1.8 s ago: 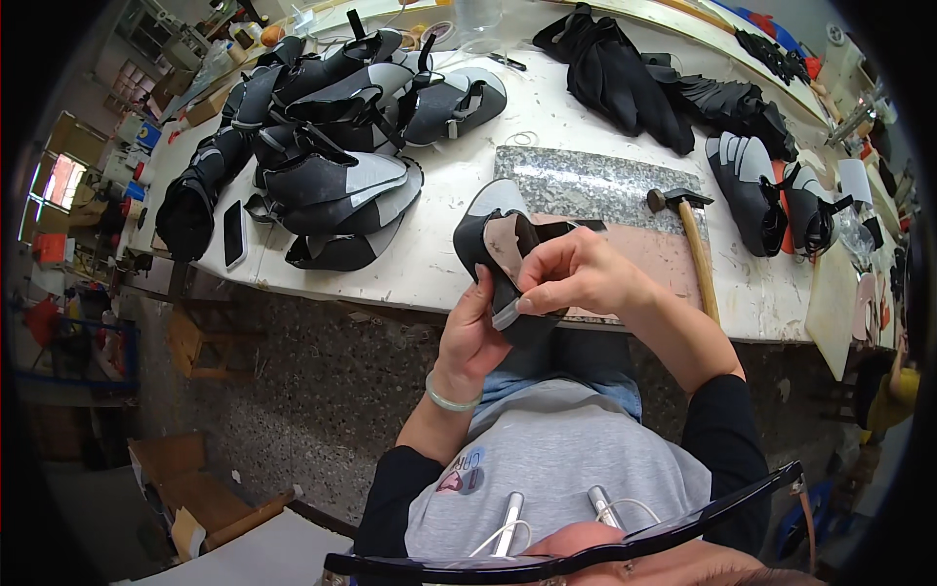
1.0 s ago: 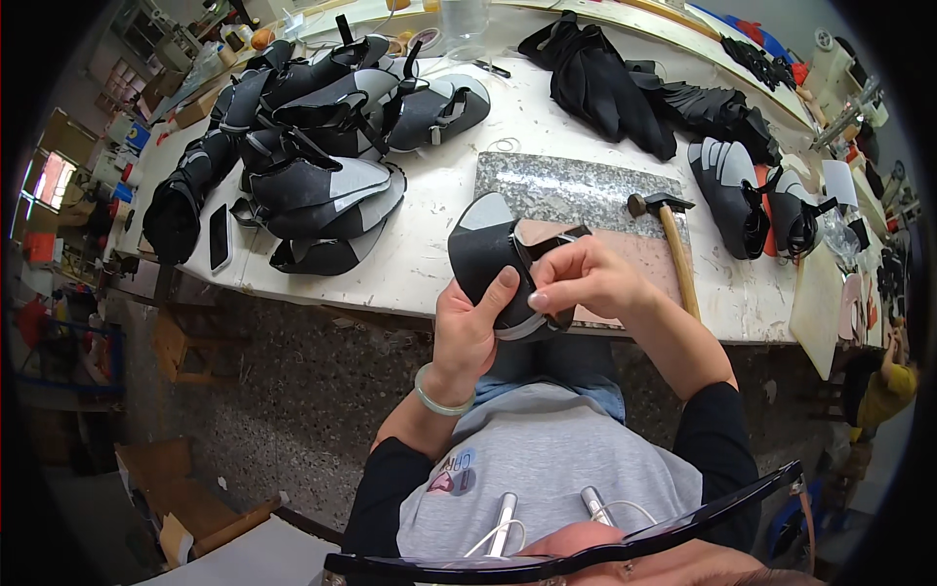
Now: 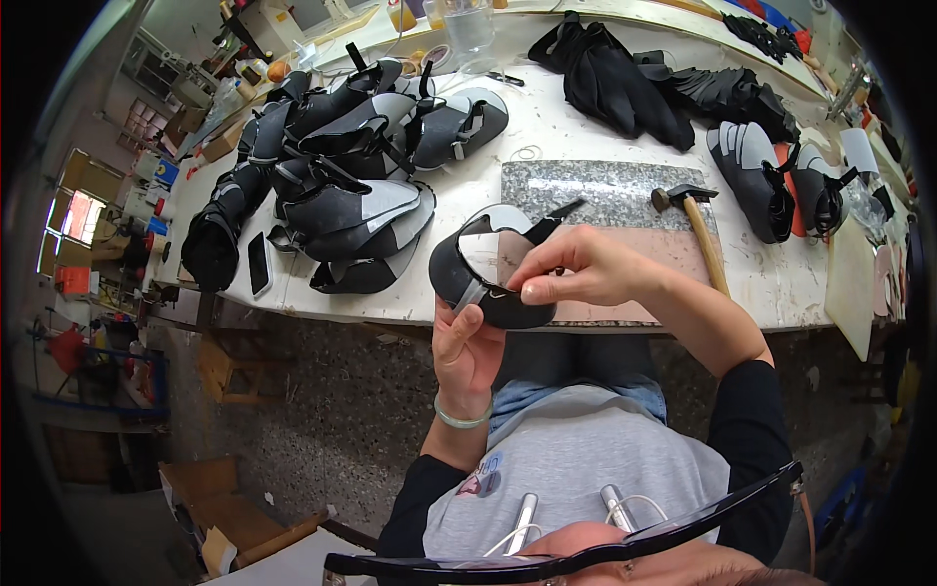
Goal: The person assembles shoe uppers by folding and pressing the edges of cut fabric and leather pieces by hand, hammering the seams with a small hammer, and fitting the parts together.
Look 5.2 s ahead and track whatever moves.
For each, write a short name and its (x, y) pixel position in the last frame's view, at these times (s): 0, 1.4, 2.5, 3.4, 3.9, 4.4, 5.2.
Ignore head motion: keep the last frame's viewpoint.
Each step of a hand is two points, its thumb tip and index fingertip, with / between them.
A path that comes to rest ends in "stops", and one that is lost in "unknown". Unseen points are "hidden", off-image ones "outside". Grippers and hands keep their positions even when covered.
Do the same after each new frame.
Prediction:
small hammer with wooden handle: (700, 231) (689, 225) (595, 300) (571, 273) (564, 275) (594, 282) (638, 248)
black and grey shoe upper: (490, 268) (519, 322) (508, 325) (505, 326) (501, 326) (499, 326) (592, 310)
left hand: (473, 308)/(467, 252) (527, 316)/(519, 306) (515, 304)/(506, 322) (508, 301)/(495, 310) (507, 302)/(498, 314) (510, 301)/(501, 318) (528, 297)/(553, 282)
right hand: (525, 298)/(519, 292) (678, 224)/(687, 202) (598, 315)/(579, 288) (570, 291)/(549, 263) (564, 292)/(539, 262) (590, 299)/(570, 276) (603, 333)/(608, 313)

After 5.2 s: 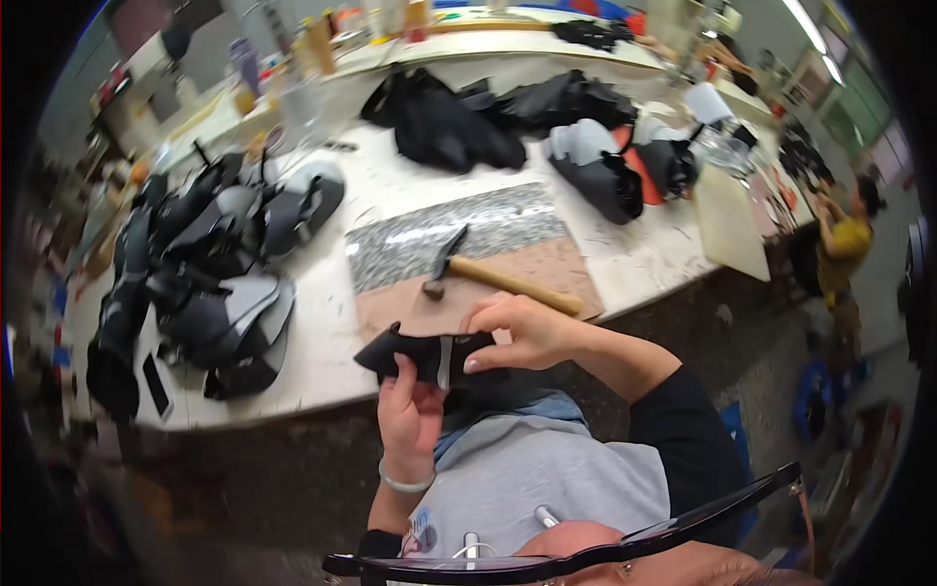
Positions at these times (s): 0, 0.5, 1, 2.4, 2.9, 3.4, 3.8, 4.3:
small hammer with wooden handle: (490, 277) (490, 277) (490, 277) (490, 277) (482, 273) (532, 243) (536, 249) (536, 249)
black and grey shoe upper: (432, 359) (573, 335) (628, 124) (606, 162) (607, 180) stops
black and grey shoe upper: (220, 311) (220, 311) (220, 311) (220, 311) (220, 311) (228, 282) (368, 299) (365, 332)
left hand: (393, 357)/(414, 336) (530, 389)/(546, 360) (496, 389)/(507, 375) (482, 388)/(492, 379) (232, 348)/(220, 340) (209, 283)/(191, 272) (416, 349)/(366, 316) (390, 345)/(375, 331)
right hand: (474, 368)/(474, 348) (575, 314)/(571, 314) (655, 184)/(653, 171) (615, 203)/(629, 177) (528, 288)/(521, 261) (549, 258)/(543, 234) (408, 324)/(403, 315) (403, 343)/(392, 325)

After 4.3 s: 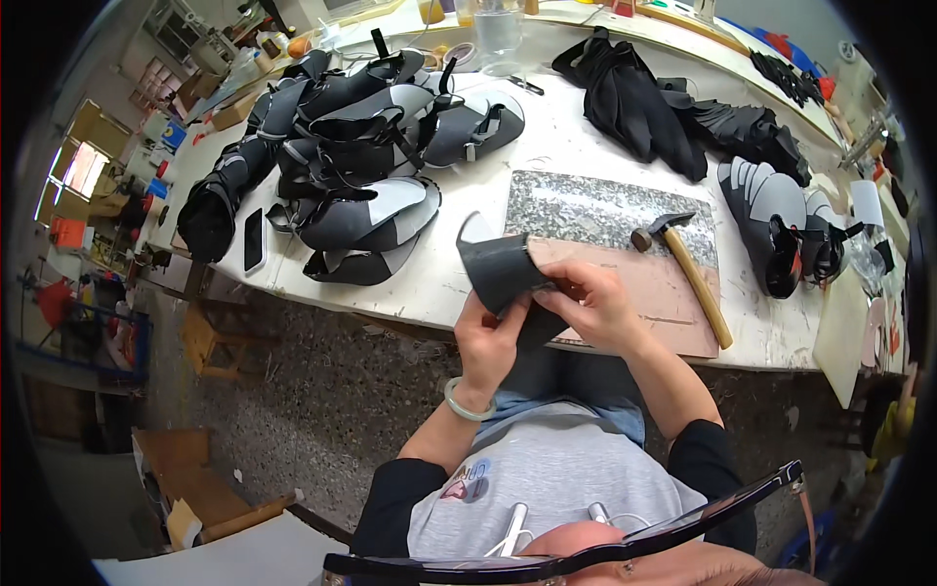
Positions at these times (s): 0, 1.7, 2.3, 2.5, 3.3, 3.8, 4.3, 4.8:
black and grey shoe upper: (505, 275) (475, 289) (476, 302) (468, 306) (472, 305) (471, 307) (408, 418) (513, 333)
left hand: (524, 299)/(516, 279) (507, 300)/(508, 295) (518, 321)/(502, 273) (504, 304)/(485, 272) (498, 298)/(484, 275) (492, 311)/(484, 284) (401, 403)/(396, 388) (516, 331)/(501, 308)
right hand: (539, 303)/(535, 281) (525, 323)/(534, 320) (524, 298)/(521, 306) (528, 296)/(515, 295) (519, 307)/(521, 306) (515, 300)/(512, 293) (425, 401)/(429, 408) (609, 268)/(617, 248)

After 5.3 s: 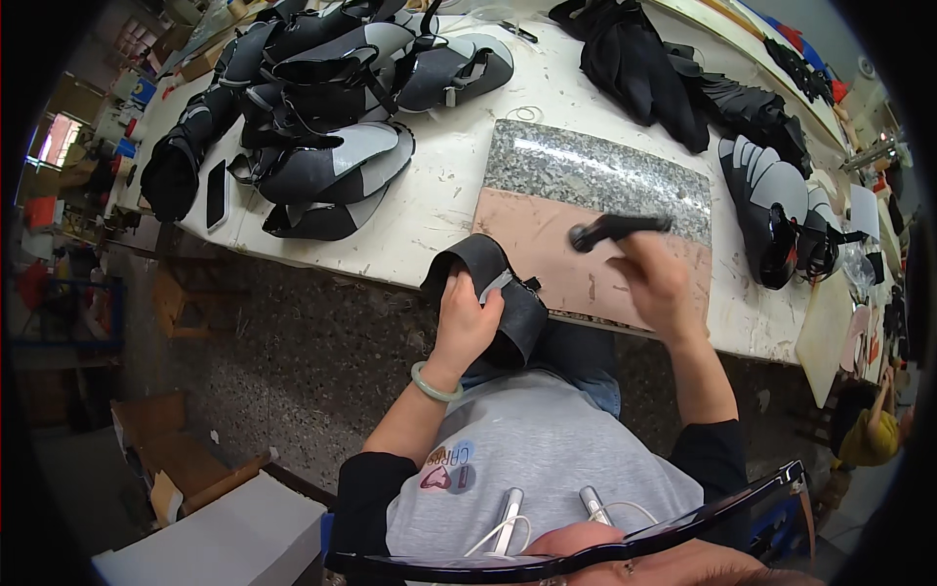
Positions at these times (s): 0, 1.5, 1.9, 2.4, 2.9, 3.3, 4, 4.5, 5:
small hammer with wooden handle: (644, 256) (581, 268) (577, 268) (639, 258) stops
black and grey shoe upper: (490, 297) (484, 296) (484, 295) (489, 317) (550, 332) (681, 392) (854, 240) (831, 266) (829, 246)
left hand: (495, 289)/(481, 261) (488, 271)/(472, 269) (489, 273)/(474, 265) (482, 305)/(485, 296) (504, 298)/(532, 298) (629, 328)/(653, 348) (576, 320)/(599, 332) (560, 321)/(578, 329) (568, 334)/(583, 334)
right hand: (616, 265)/(621, 239) (550, 271)/(544, 255) (551, 266)/(545, 251) (548, 302)/(550, 267) (578, 332)/(592, 278) (699, 377)/(697, 320) (840, 270)/(842, 255) (786, 296)/(790, 283) (789, 273)/(803, 267)

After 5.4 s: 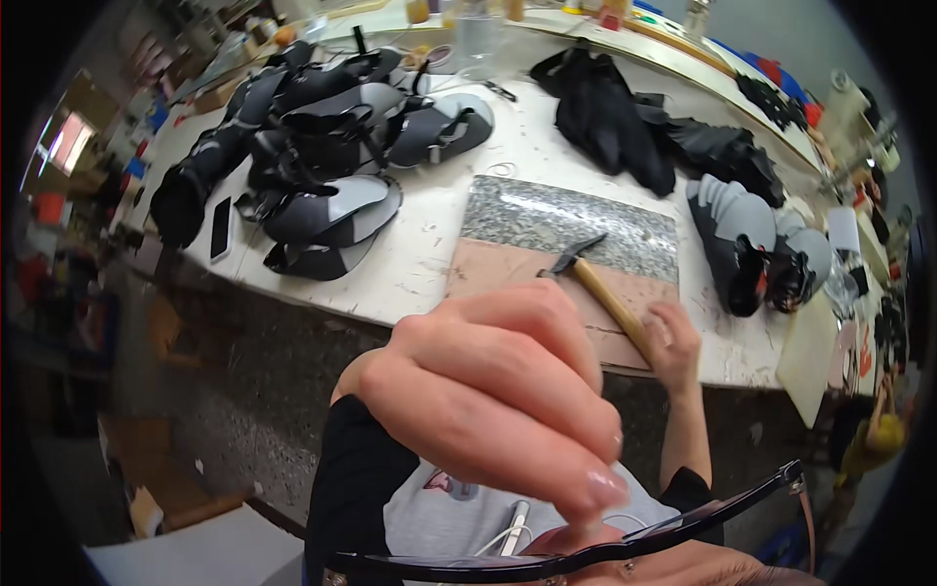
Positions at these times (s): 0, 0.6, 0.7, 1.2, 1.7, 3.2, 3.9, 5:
small hammer with wooden handle: (603, 294) (629, 283) (646, 281) (645, 294) stops
black and grey shoe upper: (341, 110) (341, 110) (341, 110) (335, 68) (511, 270) (436, 292) stops
left hand: (594, 506)/(598, 472) (451, 235)/(444, 190) (379, 175)/(371, 152) (307, 64)/(288, 68) (462, 240)/(467, 228) (450, 318)/(448, 303) (438, 315)/(444, 298) (442, 292)/(450, 289)
right hand: (650, 325)/(655, 308) (643, 305)/(649, 287) (656, 306)/(663, 289) (595, 336)/(597, 328) (495, 304)/(498, 270) (470, 328)/(465, 321) (469, 327)/(472, 325) (478, 304)/(473, 313)

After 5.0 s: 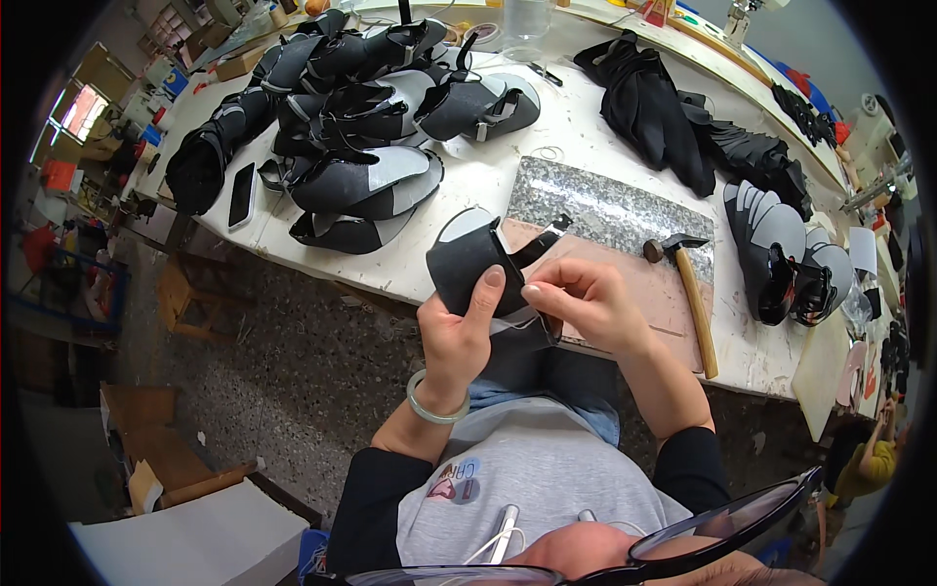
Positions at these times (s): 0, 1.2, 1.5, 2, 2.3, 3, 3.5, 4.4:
small hammer with wooden handle: (693, 290) (693, 290) (693, 290) (693, 290) (693, 290) (691, 277) (638, 296) (607, 294)
black and grey shoe upper: (483, 275) (478, 304) (478, 299) (428, 332) (425, 380) (514, 326) stops
left hand: (498, 274)/(504, 271) (500, 287)/(480, 243) (501, 290)/(477, 241) (430, 325)/(426, 300) (415, 370)/(415, 362) (521, 314)/(516, 302) (518, 318)/(508, 316) (515, 306)/(503, 318)
right hand: (534, 289)/(524, 298) (536, 291)/(527, 293) (530, 295)/(525, 295) (454, 322)/(454, 331) (437, 367)/(438, 371) (675, 265)/(689, 246) (611, 307)/(613, 285) (582, 309)/(580, 293)

